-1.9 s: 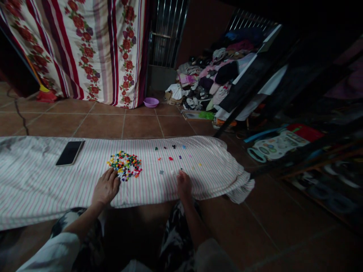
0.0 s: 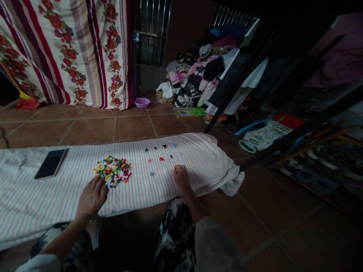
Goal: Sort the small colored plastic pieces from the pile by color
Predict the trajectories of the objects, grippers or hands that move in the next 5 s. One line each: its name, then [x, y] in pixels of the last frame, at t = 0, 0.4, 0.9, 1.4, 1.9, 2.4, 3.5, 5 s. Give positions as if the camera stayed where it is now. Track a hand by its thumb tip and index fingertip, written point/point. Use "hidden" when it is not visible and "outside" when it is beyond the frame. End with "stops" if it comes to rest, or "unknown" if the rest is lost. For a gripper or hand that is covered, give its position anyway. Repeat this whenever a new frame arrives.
left hand: [105, 189]/[108, 187] [105, 189]/[107, 186] [103, 187]/[105, 178] [102, 188]/[106, 183] [103, 187]/[106, 185] [103, 187]/[105, 186] [107, 191]/[103, 178] [105, 188]/[102, 177]
right hand: [177, 170]/[174, 168] [178, 171]/[176, 166] [156, 178]/[153, 176] [125, 185]/[121, 183] [119, 182]/[119, 179] [117, 182]/[118, 182] [178, 173]/[176, 168] unknown

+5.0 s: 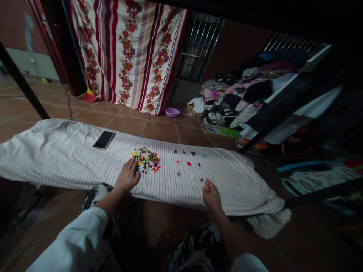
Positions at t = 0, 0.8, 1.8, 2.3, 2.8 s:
left hand: [139, 172]/[138, 162] [136, 180]/[133, 168] [139, 177]/[137, 163] stops

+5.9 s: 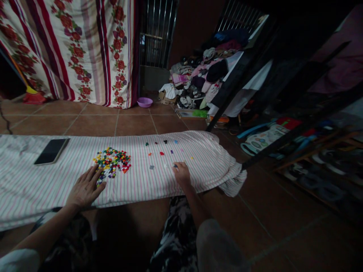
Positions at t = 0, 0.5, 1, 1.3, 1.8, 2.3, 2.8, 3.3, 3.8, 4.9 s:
right hand: [174, 167]/[173, 164] [188, 166]/[187, 162] [186, 163]/[183, 163] [187, 164]/[184, 162] [196, 163]/[193, 158] [181, 163]/[177, 160] [131, 177]/[125, 174] [117, 174]/[114, 169] [116, 175]/[113, 170] [105, 179]/[105, 175]

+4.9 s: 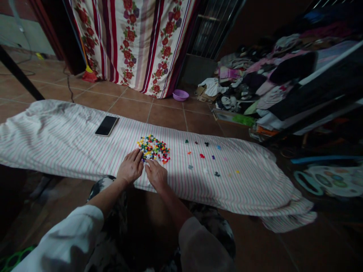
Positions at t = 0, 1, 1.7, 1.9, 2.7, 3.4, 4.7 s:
light gray plastic piece: [145, 163] [148, 160] [160, 166] [182, 170] [193, 168] hidden hidden
right hand: [147, 165]/[146, 161] [146, 163]/[147, 161] [162, 170]/[159, 165] [184, 173]/[180, 169] [196, 173]/[193, 166] [188, 170]/[185, 164] [162, 164]/[161, 161]

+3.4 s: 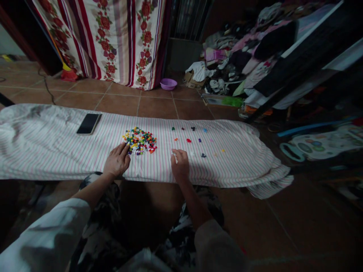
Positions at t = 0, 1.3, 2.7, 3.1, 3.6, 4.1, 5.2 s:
light gray plastic piece: hidden [151, 153] [181, 158] [181, 158] [180, 157] [180, 155] hidden
right hand: [174, 156]/[171, 151] [149, 153]/[148, 152] [180, 157]/[179, 158] [179, 156]/[180, 157] [179, 157]/[180, 156] [178, 156]/[178, 152] [180, 152]/[178, 150]

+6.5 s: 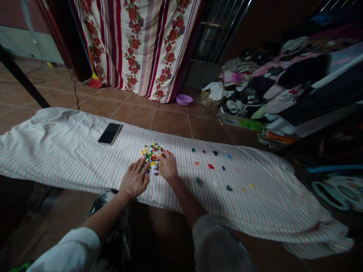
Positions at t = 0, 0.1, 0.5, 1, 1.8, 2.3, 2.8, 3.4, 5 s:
dark gray plastic piece: hidden hidden hidden [156, 158] [167, 164] [190, 171] [236, 185] [236, 193] [228, 190]
left hand: [147, 175]/[149, 164] [147, 175]/[149, 164] [147, 175]/[149, 164] [147, 175]/[149, 164] [146, 175]/[148, 164] [147, 177]/[148, 165] [144, 180]/[148, 175] [144, 181]/[146, 180] unknown
right hand: [160, 161]/[155, 159] [159, 161]/[155, 159] [159, 159]/[156, 159] [158, 159]/[157, 158] [166, 166]/[167, 163] [191, 174]/[189, 170] [237, 186]/[235, 182] [239, 198]/[235, 190] [228, 193]/[224, 184]

